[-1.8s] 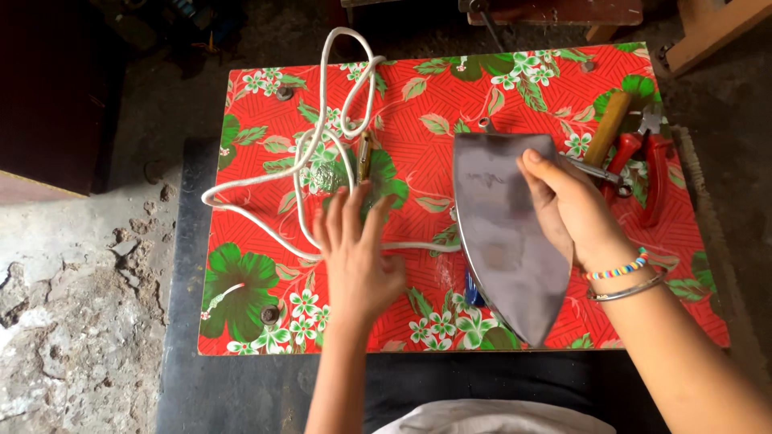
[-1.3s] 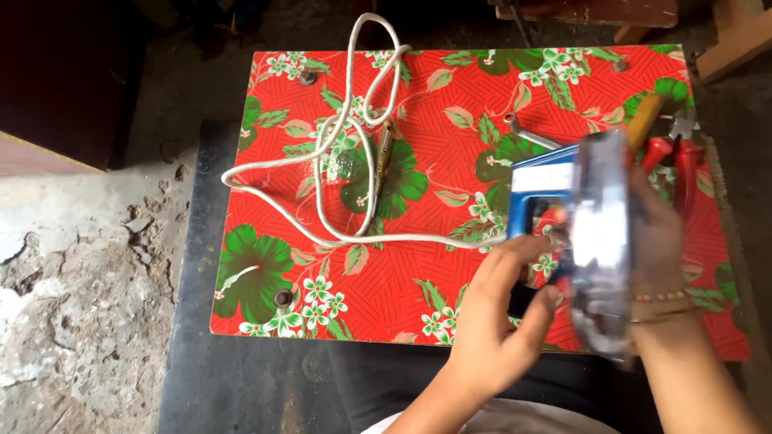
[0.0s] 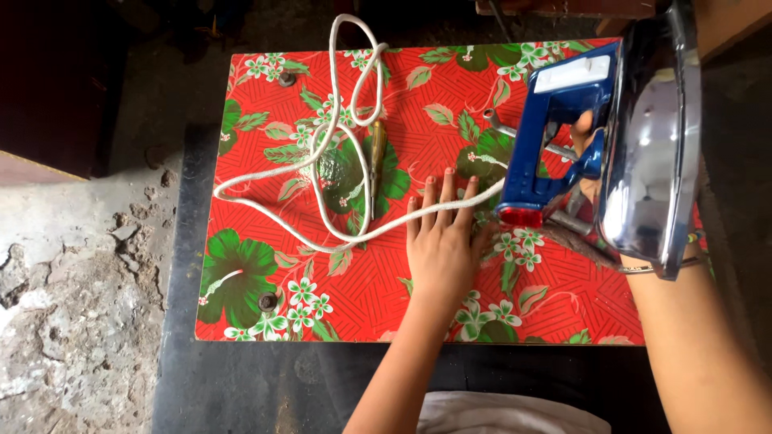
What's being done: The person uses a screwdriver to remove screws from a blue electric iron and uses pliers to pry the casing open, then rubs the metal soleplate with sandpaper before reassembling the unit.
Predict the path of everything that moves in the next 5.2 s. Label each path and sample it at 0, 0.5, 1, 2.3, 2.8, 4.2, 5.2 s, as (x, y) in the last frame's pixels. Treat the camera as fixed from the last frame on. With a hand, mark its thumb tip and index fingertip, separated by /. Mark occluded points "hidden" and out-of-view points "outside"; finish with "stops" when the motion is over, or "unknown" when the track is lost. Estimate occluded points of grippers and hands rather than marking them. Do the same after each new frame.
blue electric iron with white cord: (615, 145) (585, 202) (541, 231) (514, 216) (516, 223) (507, 208) (452, 97)
left hand: (494, 222)/(470, 174) (438, 146)/(422, 108) (422, 122)/(418, 99) (423, 179)/(390, 142) (415, 171)/(407, 163) (468, 301)/(445, 239) (464, 138)/(444, 133)
right hand: (663, 105)/(614, 109) (665, 130)/(643, 144) (606, 165)/(592, 160) (574, 166)/(560, 157) (553, 178)/(553, 157) (554, 180)/(564, 156) (468, 131)/(518, 69)

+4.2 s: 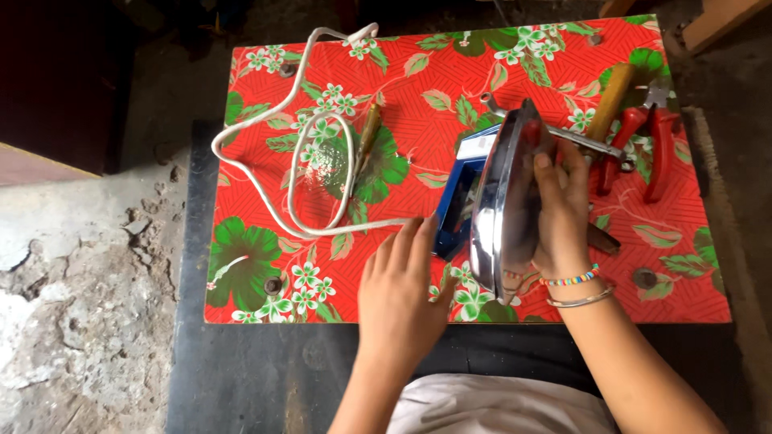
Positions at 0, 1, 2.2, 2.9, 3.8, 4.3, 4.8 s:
blue electric iron with white cord: (497, 193) (437, 85) (436, 99) (456, 98) (466, 106) (465, 102) (475, 108)
rolled brown sandpaper: (597, 237) (597, 237) (577, 221) (458, 110) (470, 101) (453, 131) (411, 169)
left hand: (456, 282)/(432, 222) (451, 125)/(433, 122) (434, 133)/(425, 123) (445, 138)/(436, 124) (447, 149)/(443, 138) (450, 149)/(444, 136) (456, 158)/(449, 139)
right hand: (541, 163)/(552, 139) (453, 117)/(500, 54) (567, 237)/(567, 203) (473, 151)/(465, 129) (490, 147)/(476, 123) (488, 161)/(472, 135) (463, 168)/(438, 138)

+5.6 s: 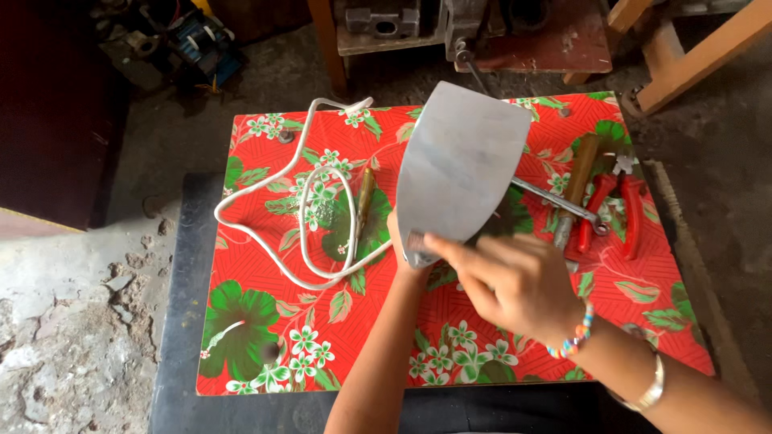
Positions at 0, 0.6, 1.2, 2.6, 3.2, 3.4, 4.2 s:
blue electric iron with white cord: (458, 169) (462, 174) (467, 175) (473, 177) (478, 173) (467, 172) (459, 171)
rolled brown sandpaper: (428, 246) (502, 147) (436, 227) (504, 161) (458, 212) (490, 153) (468, 157)
left hand: (439, 209)/(433, 205) (441, 205)/(438, 197) (454, 214)/(440, 199) (457, 213)/(445, 207) (450, 210)/(443, 205) (449, 211)/(440, 206) (442, 208)/(437, 200)
right hand: (469, 236)/(440, 213) (504, 168)/(492, 148) (457, 228)/(446, 203) (503, 183)/(501, 160) (466, 217)/(461, 195) (491, 173)/(489, 153) (481, 173)/(477, 151)

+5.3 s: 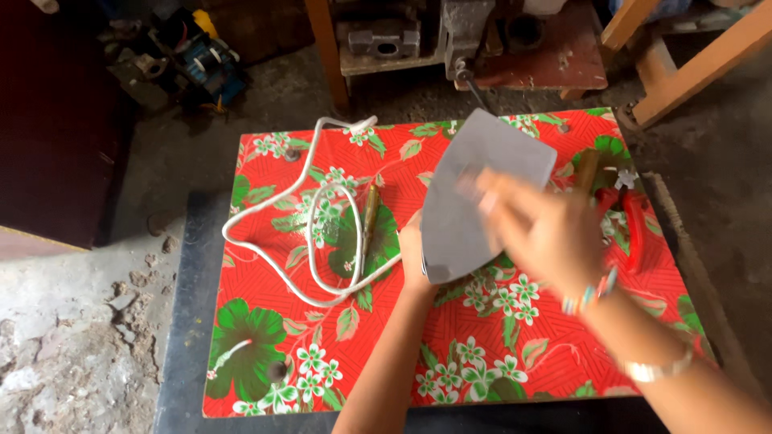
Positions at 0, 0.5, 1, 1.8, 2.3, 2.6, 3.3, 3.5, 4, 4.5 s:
rolled brown sandpaper: (480, 190) (448, 238) (462, 214) (489, 182) (448, 242) (448, 247) (518, 158) (447, 238) (508, 167) (443, 244)
right hand: (486, 202)/(485, 179) (476, 232)/(473, 214) (482, 218)/(476, 195) (503, 207)/(502, 188) (466, 238)/(458, 217) (477, 249)/(471, 229) (514, 174)/(517, 154) (472, 241)/(467, 216) (505, 192)/(509, 176) (473, 234)/(469, 212)

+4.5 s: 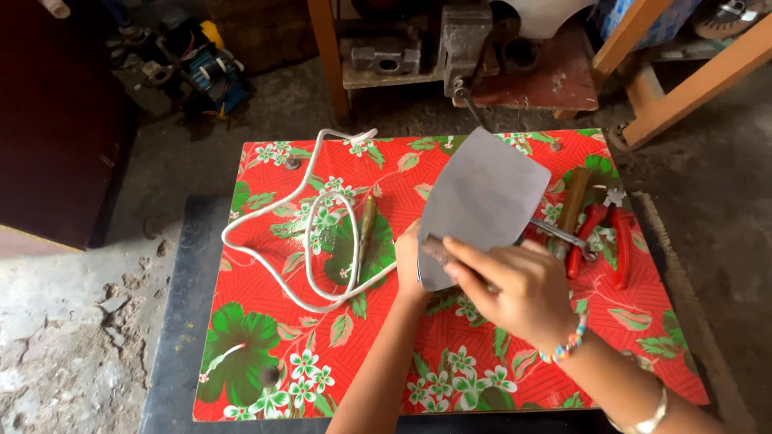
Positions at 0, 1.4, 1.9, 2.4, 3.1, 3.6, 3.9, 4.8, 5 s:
blue electric iron with white cord: (478, 205) (498, 248) (483, 224) (484, 227) (495, 228) (497, 221) (488, 217) (479, 227) (491, 230)
rolled brown sandpaper: (443, 253) (597, 201) (553, 231) (531, 256) (582, 297) (560, 308) (565, 305) (547, 335) (547, 335)
left hand: (455, 238)/(447, 228) (453, 272)/(445, 244) (450, 199)/(462, 178) (473, 183)/(490, 174) (444, 209)/(467, 148) (512, 269)/(462, 217) (487, 239)/(459, 218) (487, 269)/(457, 230) (482, 280)/(456, 237)
right hand: (473, 244)/(469, 222) (593, 216)/(573, 197) (536, 242)/(534, 236) (511, 269)/(506, 262) (546, 310)/(550, 281) (530, 316)/(528, 292) (530, 312)/(528, 288) (532, 301)/(549, 268) (523, 273)/(551, 204)

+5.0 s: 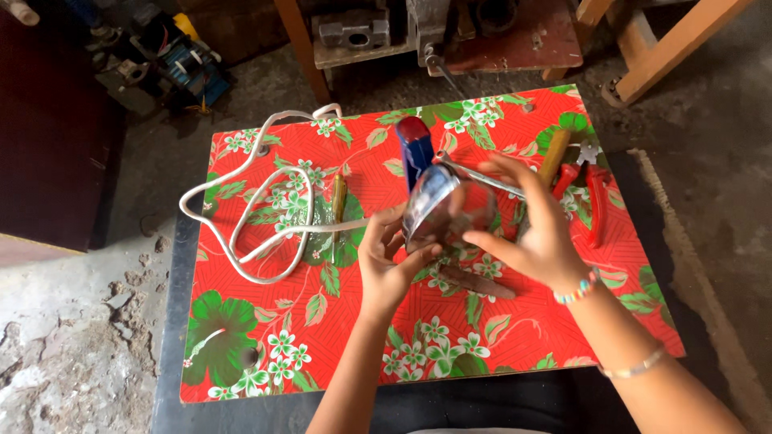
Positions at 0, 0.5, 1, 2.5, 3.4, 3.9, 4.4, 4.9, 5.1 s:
blue electric iron with white cord: (440, 203) (443, 244) (433, 239) (430, 196) stops
left hand: (437, 252)/(410, 213) (412, 234)/(410, 222) (380, 254)/(375, 231) (382, 202)/(377, 202) (382, 267)/(362, 222) (393, 253)/(363, 220) (392, 243)/(363, 214) stops
right hand: (471, 241)/(492, 171) (458, 244)/(453, 216) (461, 269)/(435, 225) (438, 195)/(440, 189) (424, 214)/(402, 174) (443, 186)/(417, 175) (434, 180)/(415, 169) (442, 185)/(419, 167) (435, 189)/(414, 166)

